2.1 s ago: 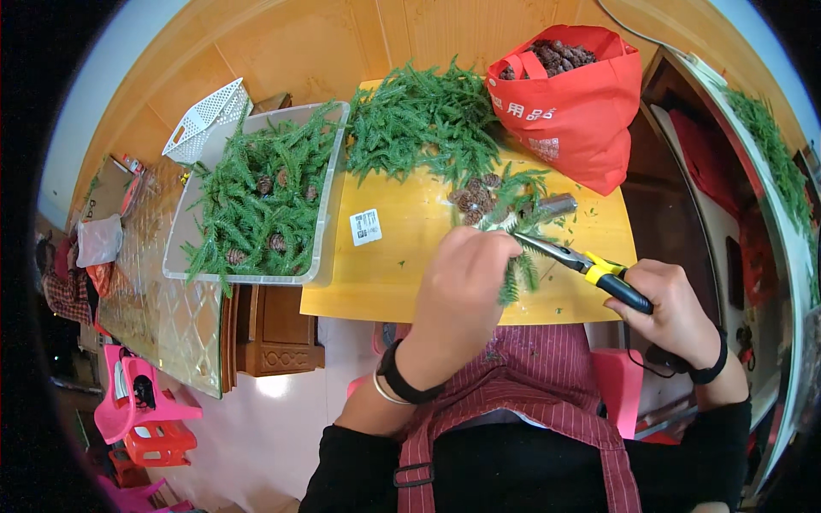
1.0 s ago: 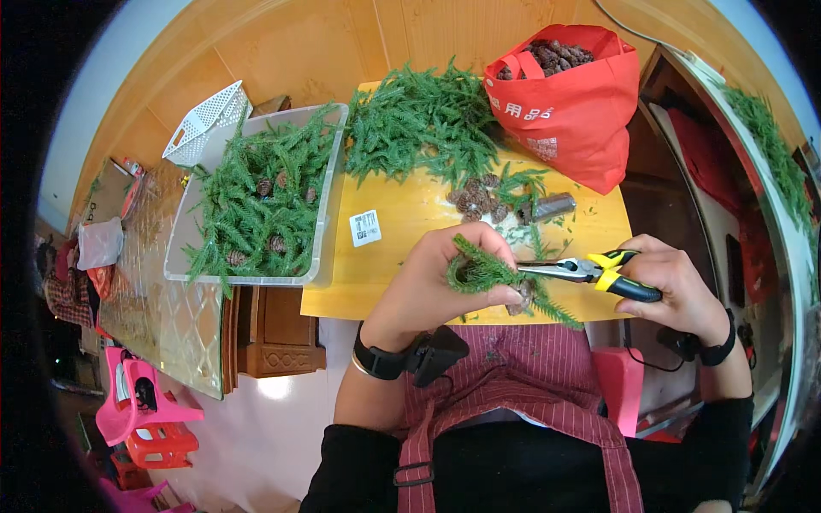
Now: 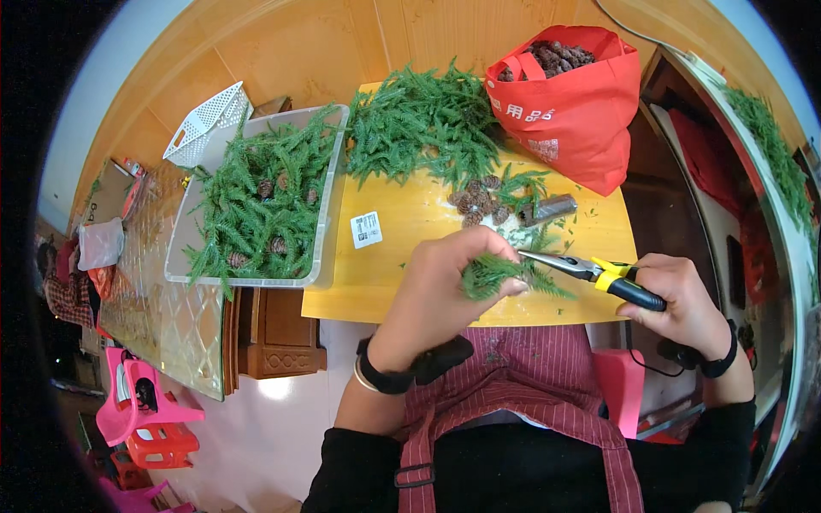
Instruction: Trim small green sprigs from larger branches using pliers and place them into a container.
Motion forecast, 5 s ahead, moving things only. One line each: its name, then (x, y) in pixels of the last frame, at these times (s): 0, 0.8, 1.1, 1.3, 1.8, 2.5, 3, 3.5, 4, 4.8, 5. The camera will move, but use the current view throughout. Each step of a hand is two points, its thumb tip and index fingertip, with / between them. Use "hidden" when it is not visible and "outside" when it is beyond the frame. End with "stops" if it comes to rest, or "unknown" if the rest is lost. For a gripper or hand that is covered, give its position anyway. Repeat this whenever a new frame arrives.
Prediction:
yellow and black needle-nose pliers: (599, 273) (603, 270) (599, 279) (602, 272) (600, 271) (600, 267) (600, 284) (601, 279) (601, 271) (592, 258) (588, 267)
looped green sprig with pine cone: (507, 272) (506, 280) (510, 296) (507, 280) (510, 284) (504, 264) (514, 316) (507, 291) (511, 293) (510, 257) (512, 267)
left hand: (518, 291)/(508, 271) (515, 302)/(507, 261) (502, 315)/(502, 263) (513, 312)/(513, 264) (514, 311)/(513, 268) (517, 296)/(516, 260) (499, 337)/(509, 271) (508, 316)/(514, 272) (507, 320)/(511, 272) (517, 273)/(517, 245) (523, 284)/(525, 251)
right hand: (618, 320)/(648, 301) (621, 329)/(631, 297) (619, 336)/(621, 305) (620, 327)/(633, 302) (617, 326)/(628, 293) (620, 332)/(634, 299) (620, 339)/(631, 303) (619, 340)/(642, 309) (617, 333)/(629, 293) (608, 314)/(625, 297) (611, 317)/(603, 305)

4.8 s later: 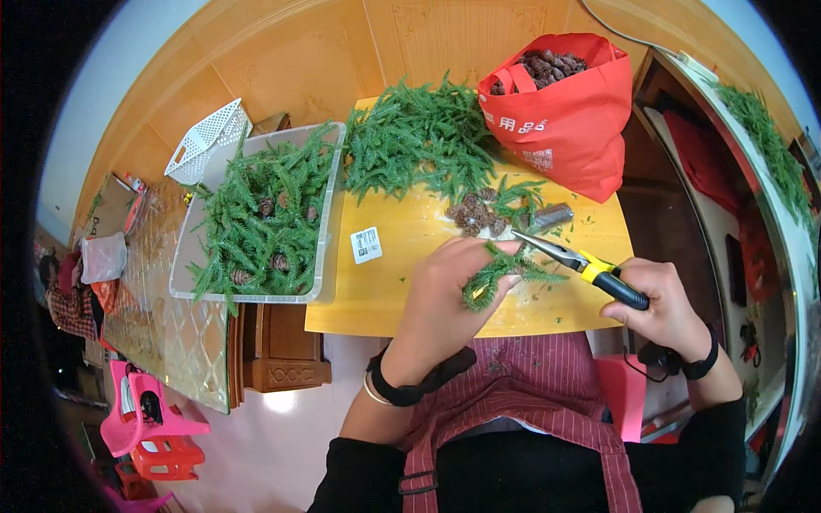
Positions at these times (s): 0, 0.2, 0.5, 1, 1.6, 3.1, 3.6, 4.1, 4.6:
yellow and black needle-nose pliers: (588, 267) (583, 276) (581, 273) (578, 278) (572, 279) (607, 289) (601, 298) (601, 306) (598, 311)
looped green sprig with pine cone: (505, 269) (507, 279) (511, 289) (512, 292) (516, 295) (521, 309) (519, 328) (518, 331) (518, 334)
left hand: (513, 285)/(511, 258) (518, 296)/(519, 264) (523, 308)/(529, 273) (525, 310)/(532, 278) (531, 313)/(536, 289) (519, 331)/(533, 289) (511, 349)/(524, 303) (507, 351)/(522, 308) (506, 355)/(521, 315)
right hand: (604, 321)/(622, 304) (606, 324)/(600, 313) (607, 318)/(586, 303) (609, 321)/(584, 302) (599, 323)/(579, 305) (619, 344)/(631, 314) (612, 343)/(626, 313) (613, 350)/(625, 317) (615, 357)/(624, 323)

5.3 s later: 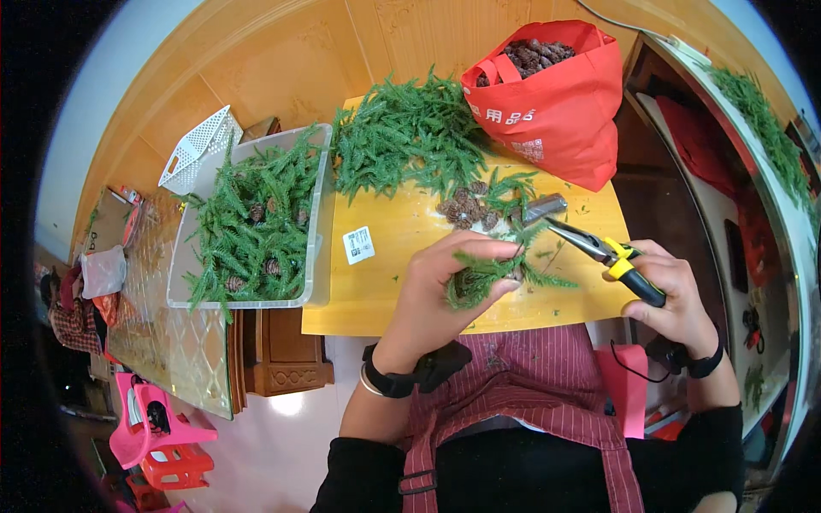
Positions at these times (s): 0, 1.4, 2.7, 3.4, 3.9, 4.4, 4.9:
yellow and black needle-nose pliers: (613, 258) (597, 279) (619, 306) (618, 315) (602, 272) (599, 278) (601, 285)
looped green sprig with pine cone: (500, 269) (508, 280) (517, 293) (505, 288) (485, 276) (488, 280) (488, 286)
left hand: (511, 290)/(514, 254) (522, 299)/(511, 270) (521, 305)/(530, 277) (507, 298)/(512, 277) (504, 290)/(499, 267) (507, 295)/(504, 274) (507, 301)/(504, 283)
right hand: (621, 325)/(624, 285) (615, 337)/(627, 304) (657, 333)/(659, 331) (660, 351)/(634, 345) (617, 345)/(635, 301) (616, 326)/(638, 296) (616, 331)/(643, 302)

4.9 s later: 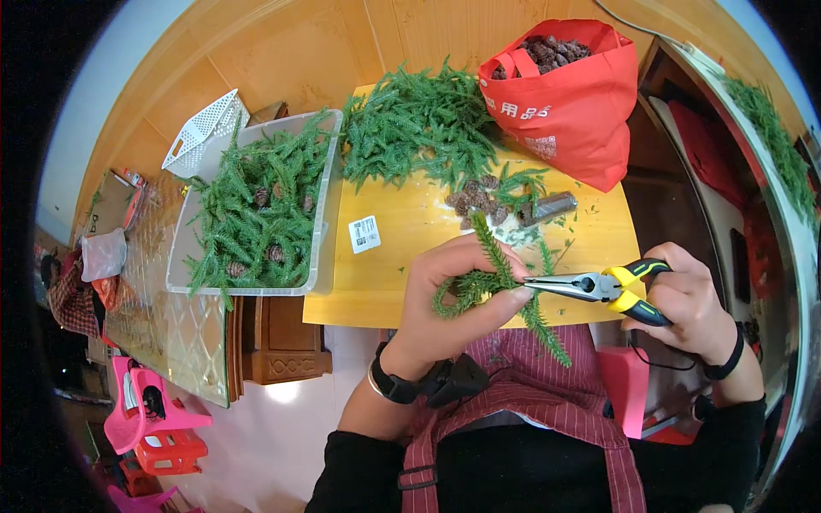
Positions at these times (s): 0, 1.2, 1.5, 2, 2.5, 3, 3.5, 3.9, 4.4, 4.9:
looped green sprig with pine cone: (500, 282) (518, 282) (524, 281) (524, 291) (526, 297) (523, 296) (525, 294) (525, 293) (524, 281) (522, 281)
left hand: (520, 299)/(518, 280) (521, 280)/(523, 264) (524, 281)/(527, 269) (537, 300)/(534, 278) (538, 312)/(542, 290) (540, 314)/(543, 290) (539, 314)/(544, 290) (538, 309)/(542, 290) (534, 298)/(532, 279) (531, 296)/(525, 281)
right hand: (624, 334)/(652, 306) (614, 327)/(632, 294) (623, 315)/(645, 290) (633, 305)/(660, 285) (632, 322)/(657, 295) (631, 324)/(652, 297) (632, 319)/(650, 295) (643, 304)/(666, 296) (626, 325)/(646, 297) (624, 333)/(641, 302)

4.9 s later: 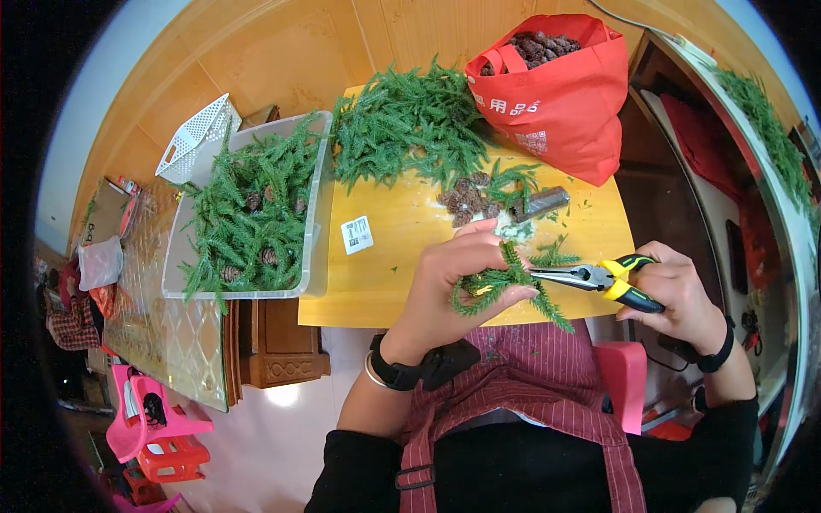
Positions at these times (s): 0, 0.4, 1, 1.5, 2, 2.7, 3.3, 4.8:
yellow and black needle-nose pliers: (608, 278) (626, 258) (606, 232) (594, 230) (594, 221) stops
looped green sprig with pine cone: (513, 277) (512, 270) (492, 235) (455, 206) (239, 203) (249, 219) stops
left hand: (523, 293)/(516, 277) (523, 291)/(520, 267) (493, 255)/(483, 212) (449, 223)/(434, 191) (219, 203)/(187, 180) unknown
right hand: (619, 327)/(635, 295) (631, 324)/(636, 288) (613, 256)/(620, 258) (609, 250)/(615, 239) (595, 246)/(593, 253) (582, 246)/(579, 234) (578, 246)/(574, 236) (582, 241)/(577, 249)

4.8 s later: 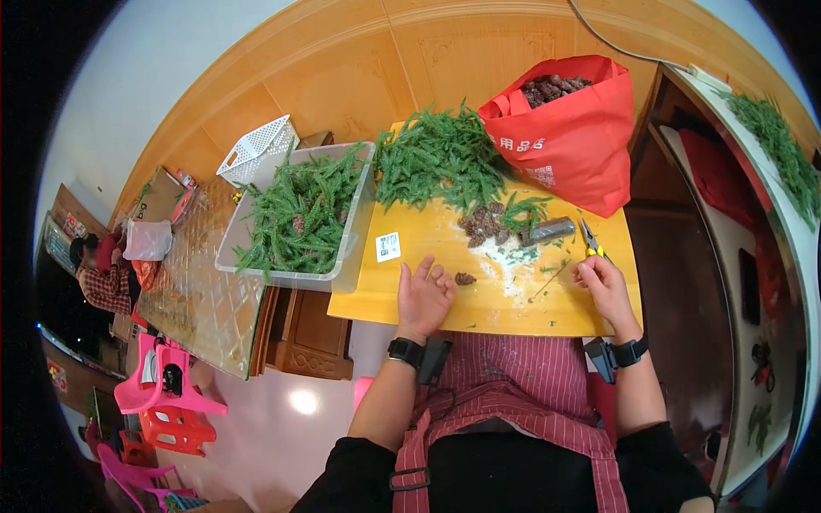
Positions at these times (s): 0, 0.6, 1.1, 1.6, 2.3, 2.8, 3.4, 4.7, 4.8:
small green pine sprig: (523, 213) (523, 213) (523, 213) (523, 213) (523, 213) (523, 213) (522, 214) (501, 263) (509, 269)
left hand: (401, 263)/(431, 258) (399, 264)/(432, 257) (397, 266)/(430, 260) (400, 266)/(432, 260) (410, 266)/(432, 263) (412, 258)/(434, 257) (404, 261)/(430, 261) (487, 271)/(482, 253) (491, 282)/(489, 261)
right hand: (582, 265)/(579, 273) (578, 271)/(584, 274) (576, 280)/(580, 283) (577, 278)/(577, 285) (573, 280)/(577, 281) (576, 281)/(576, 281) (538, 210)/(542, 202) (515, 269)/(526, 256) (520, 270)/(524, 252)

